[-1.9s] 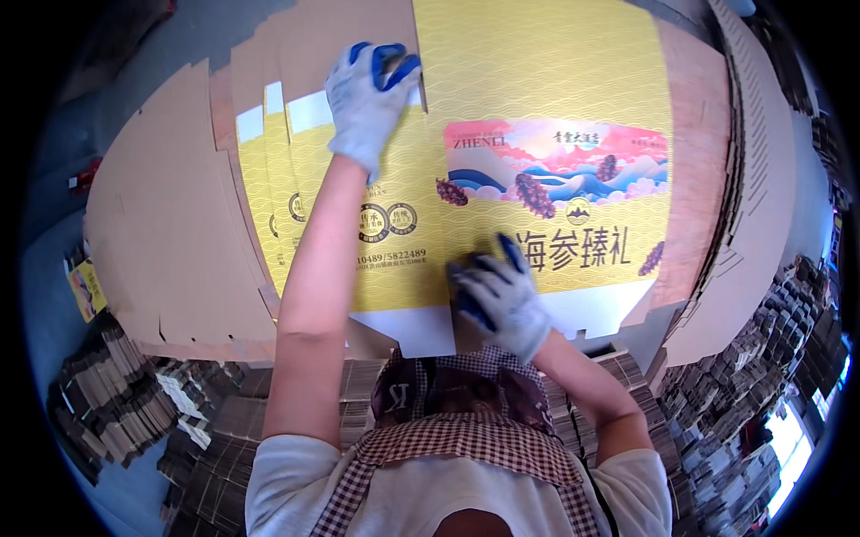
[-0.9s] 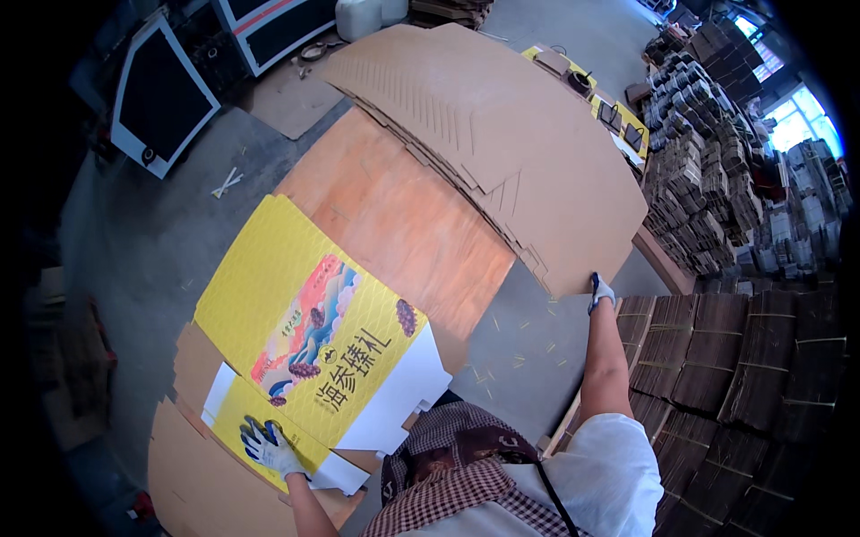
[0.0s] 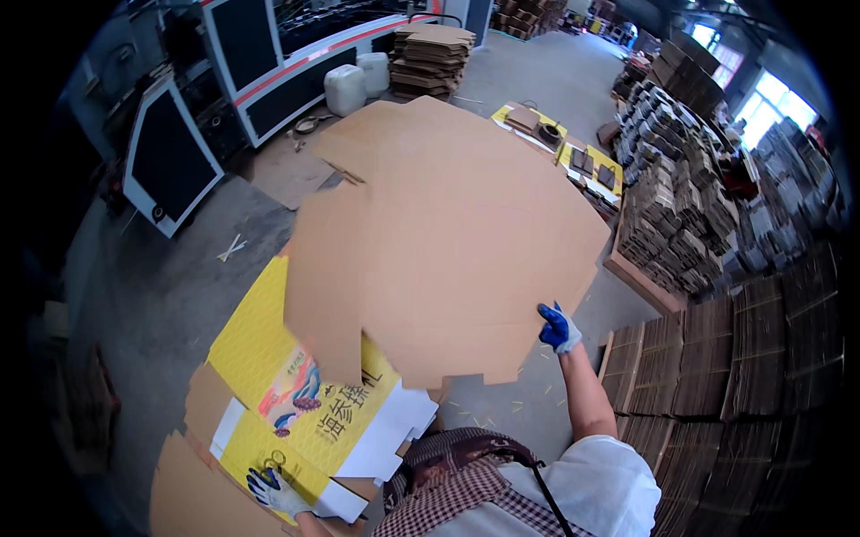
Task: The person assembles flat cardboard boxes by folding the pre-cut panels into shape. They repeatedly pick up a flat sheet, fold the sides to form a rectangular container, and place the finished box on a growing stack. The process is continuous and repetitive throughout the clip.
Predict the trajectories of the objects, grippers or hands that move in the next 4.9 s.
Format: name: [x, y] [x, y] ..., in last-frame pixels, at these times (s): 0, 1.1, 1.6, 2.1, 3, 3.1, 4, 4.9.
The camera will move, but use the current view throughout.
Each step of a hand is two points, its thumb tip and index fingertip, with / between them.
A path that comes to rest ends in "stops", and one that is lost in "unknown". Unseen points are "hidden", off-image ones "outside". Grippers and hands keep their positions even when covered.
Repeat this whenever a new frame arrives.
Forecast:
carton blank with yellow printed face: [450, 255] [373, 288] [366, 311] [375, 305] [349, 321] [338, 324] [342, 336] [322, 337]
carton blank with yellow printed face: [195, 503] outside [211, 519] [239, 470] [253, 452] [247, 452] [254, 452] [236, 424]
left hand: [271, 470]/[249, 472] [306, 536]/outside outside [344, 506]/[344, 493] [391, 434]/[379, 411] [392, 404]/[369, 376] [398, 410]/[376, 375] [284, 404]/[263, 383]
right hand: [540, 305]/[540, 299] [470, 240]/[463, 233] [478, 248]/[472, 240] [489, 241]/[491, 225] [376, 473]/[363, 460] [377, 474]/[364, 462] [379, 493]/[371, 487] [369, 493]/[362, 488]

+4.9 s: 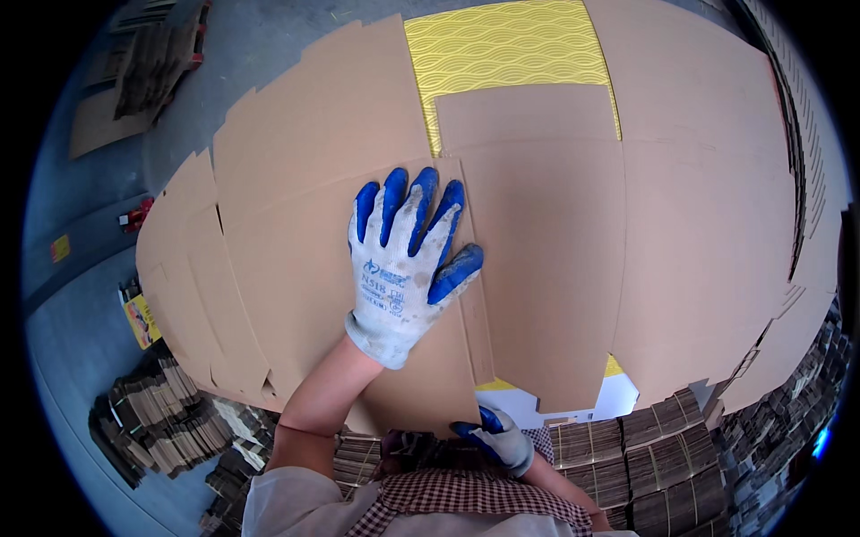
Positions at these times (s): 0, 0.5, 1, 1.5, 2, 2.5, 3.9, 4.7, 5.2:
carton blank with yellow printed face: [638, 215] [638, 215] [638, 215] [638, 215] [638, 215] [638, 215] [638, 215] [721, 234] hidden
carton blank with yellow printed face: [329, 228] [329, 227] [333, 223] [339, 253] [385, 306] [393, 311] [355, 278] [322, 241] [423, 337]
left hand: [467, 256]/[457, 192] [471, 252]/[459, 188] [471, 249]/[462, 187] [468, 242]/[465, 192] [466, 222]/[464, 174] [464, 224]/[455, 166] [477, 398]/[488, 351] [415, 338]/[387, 309] [551, 386]/[564, 355]
right hand: [465, 433]/[455, 403] [465, 430]/[457, 400] [461, 428]/[450, 404] [457, 425]/[450, 394] [449, 435]/[475, 396] [440, 426]/[455, 385] [445, 422]/[458, 385] [733, 386]/[733, 361] [789, 472]/[804, 441]

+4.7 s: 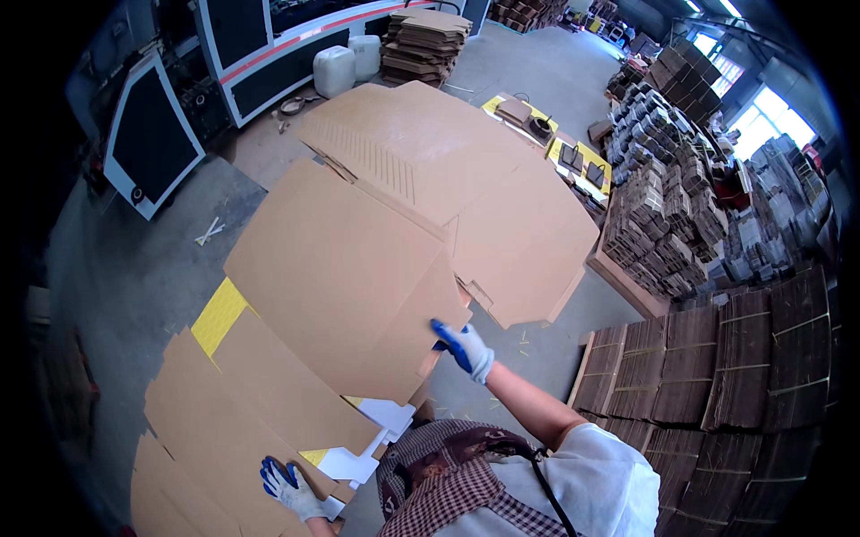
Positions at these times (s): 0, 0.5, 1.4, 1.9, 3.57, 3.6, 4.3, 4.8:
carton blank with yellow printed face: [336, 295] [367, 217] [302, 346] [306, 349] [336, 377] [336, 377] [346, 381] [345, 385]
carton blank with yellow printed face: [215, 436] [243, 428] [272, 467] [252, 475] [279, 451] stops
left hand: [291, 467]/[266, 460] [342, 431]/[315, 409] [290, 535]/outside outside/[283, 533] [373, 477]/[363, 464] stops
right hand: [437, 323]/[431, 315] [466, 282]/[458, 263] [332, 395]/[304, 373] [329, 396]/[303, 375] [400, 442]/[369, 432] [398, 442]/[369, 432] [393, 421]/[369, 419] [397, 436]/[364, 415]

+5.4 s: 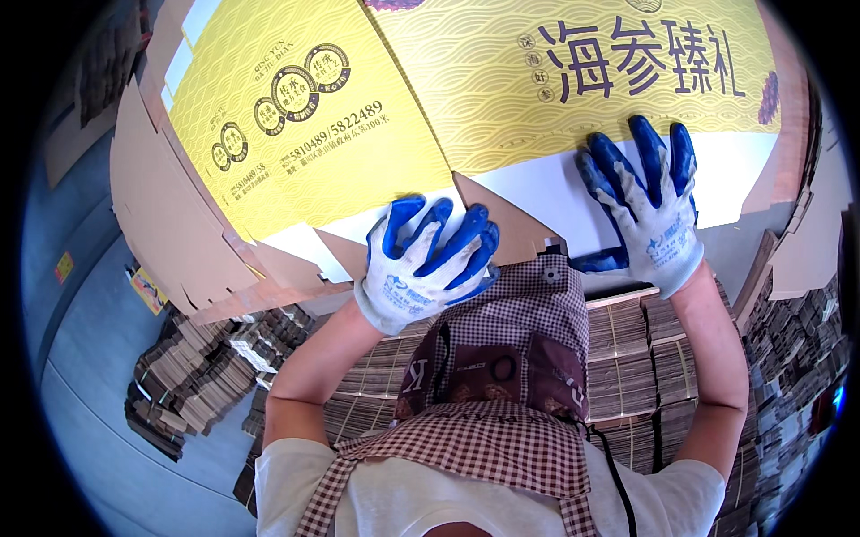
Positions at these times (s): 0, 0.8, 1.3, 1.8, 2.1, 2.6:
carton blank with yellow printed face: [605, 78] [603, 60] [581, 0] outside outside [567, 6]
carton blank with yellow printed face: [329, 107] [325, 108] [302, 84] [304, 81] [304, 77] [308, 69]
left hand: [481, 269]/[485, 247] [490, 264]/[488, 233] [484, 276]/[464, 214] [438, 184]/[403, 141] [416, 138]/[365, 102] outside
right hand: [595, 226]/[590, 166] [583, 250]/[581, 161] [583, 266]/[582, 170] unknown

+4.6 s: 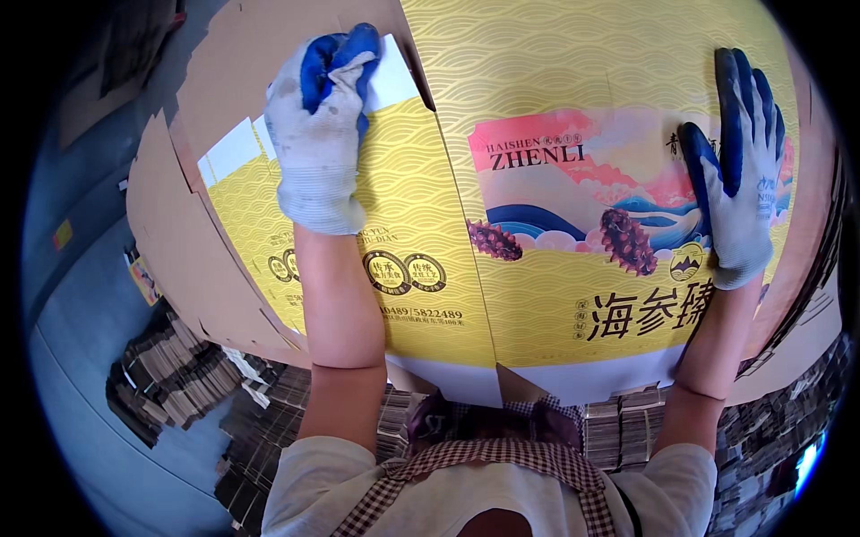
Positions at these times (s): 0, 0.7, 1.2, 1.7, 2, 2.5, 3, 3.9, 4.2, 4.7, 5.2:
carton blank with yellow printed face: [618, 201] [617, 196] [623, 188] [628, 181] [624, 192] [622, 186] [642, 206] [661, 187] [652, 182] [535, 165] [577, 131]
carton blank with yellow printed face: [387, 215] [386, 215] [385, 219] [389, 231] [388, 231] [389, 223] [389, 223] [365, 251] [347, 245] [283, 260] [290, 256]
left hand: [357, 53]/[355, 50] [368, 46]/[353, 58] [379, 51]/[356, 58] [377, 32]/[354, 40] [377, 31]/[352, 57] [380, 30]/[356, 55] [386, 39]/[361, 44] [340, 225]/[315, 209] [321, 216]/[279, 208] [303, 224]/[255, 225] [389, 286]/[352, 256]

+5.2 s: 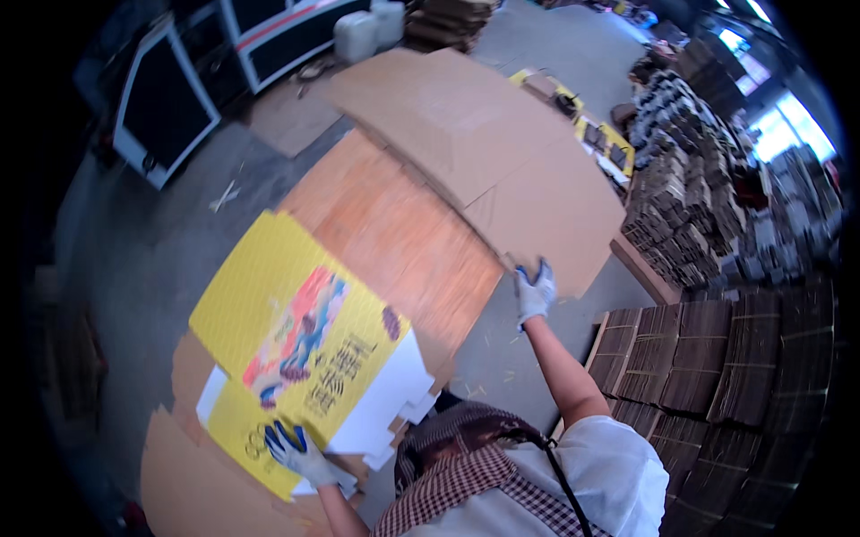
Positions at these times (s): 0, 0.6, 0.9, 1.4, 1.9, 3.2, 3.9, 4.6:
carton blank with yellow printed face: [306, 329] [306, 333] [308, 334] [294, 361] [251, 377] stops
carton blank with yellow printed face: [249, 423] [252, 435] [260, 433] [255, 444] stops
brown die-cut cardboard sheet: [504, 168] [516, 177] [515, 177] [426, 213] [383, 232] [360, 288] [369, 282] [382, 274]
brown die-cut cardboard sheet: [195, 490] [195, 490] [195, 490] [195, 490] [195, 490] [210, 512] [209, 499] [210, 500]
left hand: [297, 430]/[276, 425] [331, 409]/[308, 400] [344, 402]/[328, 393] [331, 427]/[316, 424] [315, 513]/[313, 521] [298, 523]/[304, 523] [285, 504]/[289, 496] [288, 504]/[283, 497]
right hand: [516, 272]/[540, 263] [583, 282]/[585, 282] [593, 284]/[588, 282] [567, 263]/[553, 255] [476, 190]/[472, 174] [368, 372]/[353, 342] [467, 293]/[487, 273] [527, 271]/[531, 256]

